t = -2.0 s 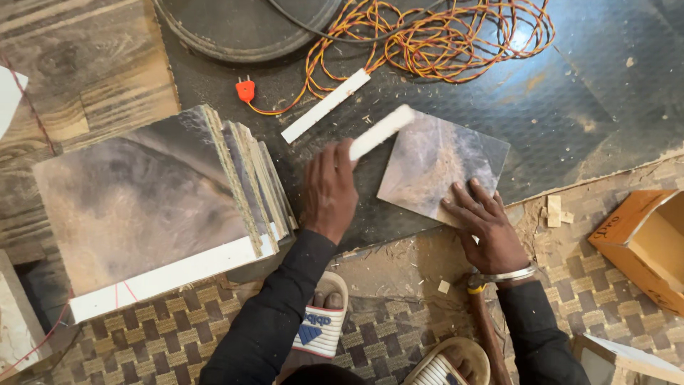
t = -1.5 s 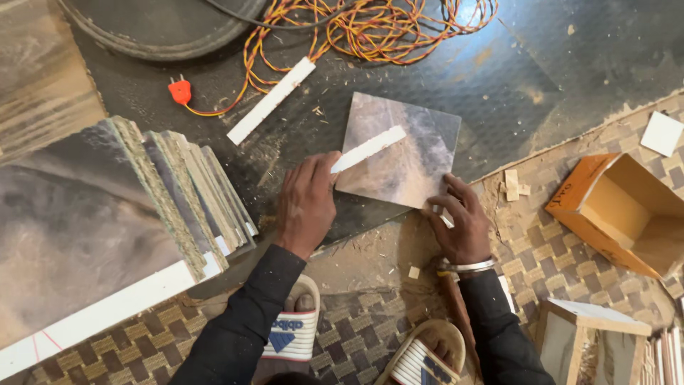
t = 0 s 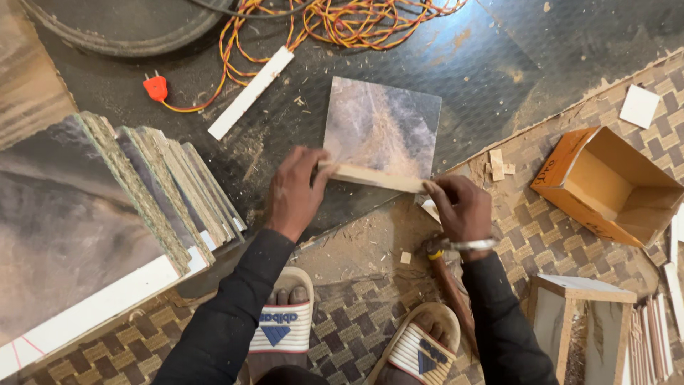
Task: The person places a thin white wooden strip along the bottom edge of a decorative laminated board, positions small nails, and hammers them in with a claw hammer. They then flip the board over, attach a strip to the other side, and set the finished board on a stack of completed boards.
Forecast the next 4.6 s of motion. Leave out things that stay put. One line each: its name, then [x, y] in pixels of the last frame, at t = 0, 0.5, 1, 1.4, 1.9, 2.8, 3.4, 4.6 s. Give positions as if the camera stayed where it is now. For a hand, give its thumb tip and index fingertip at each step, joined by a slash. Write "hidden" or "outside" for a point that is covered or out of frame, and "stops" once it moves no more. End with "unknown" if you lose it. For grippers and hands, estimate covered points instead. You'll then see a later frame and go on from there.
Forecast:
wooden-handled hammer: [448, 286] [448, 286] [446, 281] [446, 281] [446, 282] [452, 286] [459, 258] [450, 240]
left hand: [331, 170]/[327, 160] [285, 190]/[268, 168] [280, 169]/[266, 162] [273, 150]/[271, 151] [300, 180]/[306, 164] [392, 187]/[394, 174] [407, 188]/[411, 181] [415, 179]/[407, 177]
right hand: [427, 182]/[431, 176] [454, 237]/[470, 226] [451, 294]/[469, 282] [451, 289]/[466, 277] [453, 292]/[466, 279] [441, 325]/[443, 291] [445, 301]/[433, 301] [445, 277]/[440, 281]

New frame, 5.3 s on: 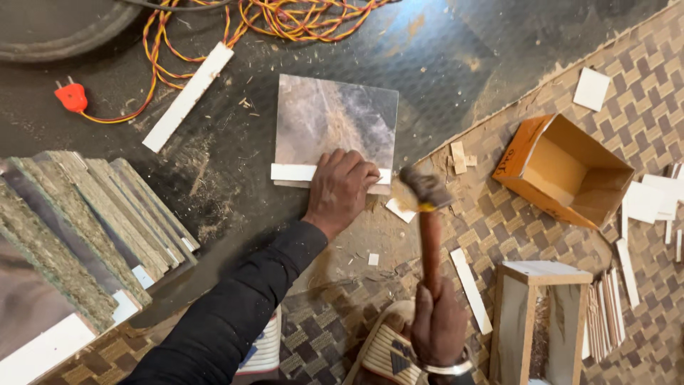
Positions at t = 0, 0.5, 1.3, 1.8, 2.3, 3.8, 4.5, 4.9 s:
wooden-handled hammer: [431, 248] [425, 248] [363, 255] [361, 251] [366, 246] [342, 219] [357, 214] [351, 214]
left hand: [376, 176]/[370, 177] [368, 183]/[366, 162] [230, 217]/[224, 197] [240, 205]/[238, 200] [266, 200]/[262, 179] [283, 168]/[281, 165] stops
right hand: [420, 280]/[421, 280] [420, 287]/[419, 293] [370, 292]/[372, 293] [368, 291]/[372, 291] [372, 284]/[372, 285] [351, 264]/[356, 263] [362, 256]/[367, 263] [355, 255]/[365, 260]

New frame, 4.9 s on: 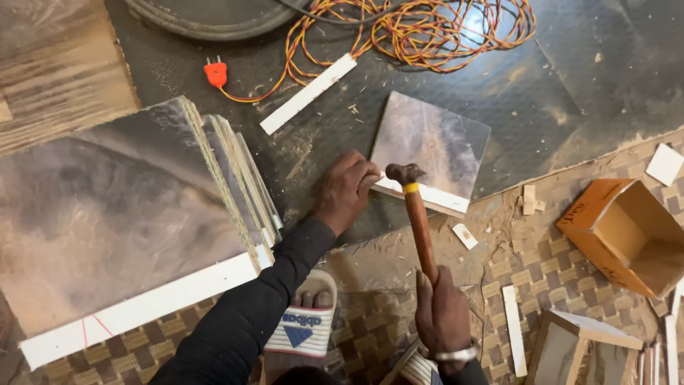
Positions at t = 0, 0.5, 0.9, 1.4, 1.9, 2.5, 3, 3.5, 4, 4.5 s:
left hand: [373, 173]/[372, 173] [374, 176]/[372, 176] [347, 155]/[348, 158] [342, 131]/[336, 120] [342, 119]/[337, 124] [362, 186]/[373, 177] [358, 187]/[371, 179] [360, 189]/[366, 177] [357, 186]/[356, 177] [361, 181]/[358, 153]

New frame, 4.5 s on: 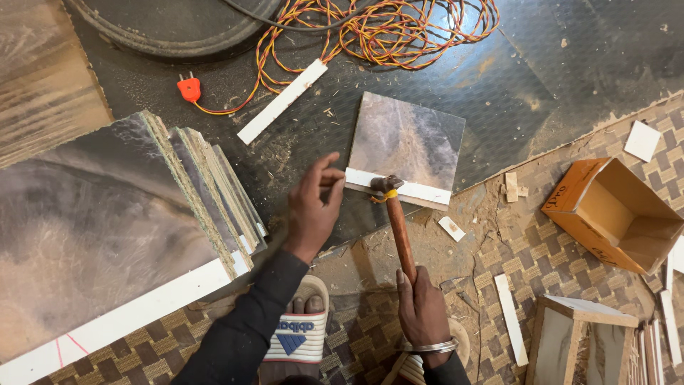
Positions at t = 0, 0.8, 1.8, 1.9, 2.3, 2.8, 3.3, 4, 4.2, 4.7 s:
wooden-handled hammer: [402, 238] [399, 234] [400, 229] [397, 228] [392, 226] [395, 228] [442, 298] [464, 286] stops
small white wood offcut: [452, 229] [452, 229] [452, 229] [452, 229] [452, 229] [452, 229] [452, 229] [452, 229] [446, 232] [431, 226]
left hand: [342, 181]/[335, 154] [356, 179]/[346, 157] [352, 186]/[344, 148] [351, 185]/[342, 147] [351, 183]/[341, 149] [350, 184]/[343, 150] [363, 190]/[361, 167] [400, 205]/[403, 187] [402, 203]/[404, 186] [410, 202]/[412, 180]
right hand: [402, 274]/[409, 283] [402, 270]/[406, 277] [408, 268]/[415, 272] [408, 268]/[416, 269] [405, 268]/[415, 276] [408, 268]/[414, 277] [450, 330]/[438, 354] [447, 244]/[460, 233] [442, 237]/[455, 234] [431, 229]/[444, 224]

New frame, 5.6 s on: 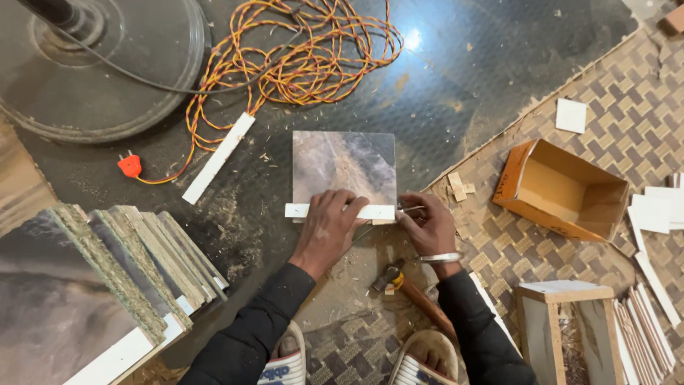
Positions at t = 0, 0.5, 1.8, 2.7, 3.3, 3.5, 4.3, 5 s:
wooden-handled hammer: [421, 302] [421, 302] [421, 302] [421, 302] [421, 302] [421, 302] [427, 304] [435, 281]
small white wood offcut: [409, 210] [390, 223] [387, 227] hidden hidden hidden hidden hidden
right hand: [396, 211]/[398, 194] [390, 221]/[398, 202] [395, 225]/[398, 208] [389, 214]/[389, 200] [388, 213]/[391, 204] [389, 214]/[393, 209] [437, 327]/[451, 303] [439, 336]/[431, 325]

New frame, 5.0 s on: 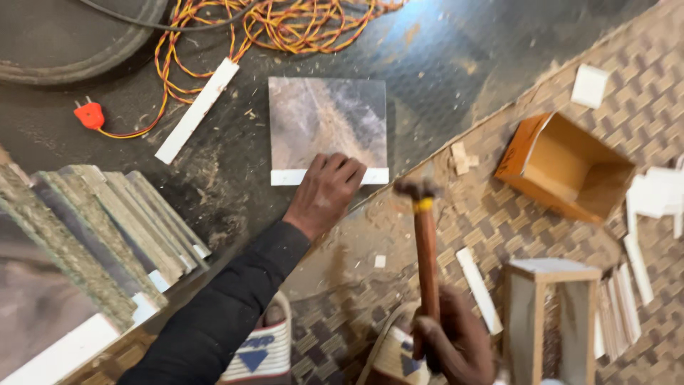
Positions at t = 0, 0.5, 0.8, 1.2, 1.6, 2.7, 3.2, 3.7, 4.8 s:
wooden-handled hammer: [427, 259] [419, 230] [406, 230] [409, 228] [410, 225] [421, 236] [410, 230] [423, 222] [420, 236]
right hand: [426, 312]/[419, 299] [431, 280]/[422, 291] [423, 276]/[418, 289] [427, 273]/[422, 289] [427, 268]/[424, 282] [432, 278]/[422, 297] [424, 265]/[421, 279] [437, 267]/[431, 282] [423, 267]/[421, 278]

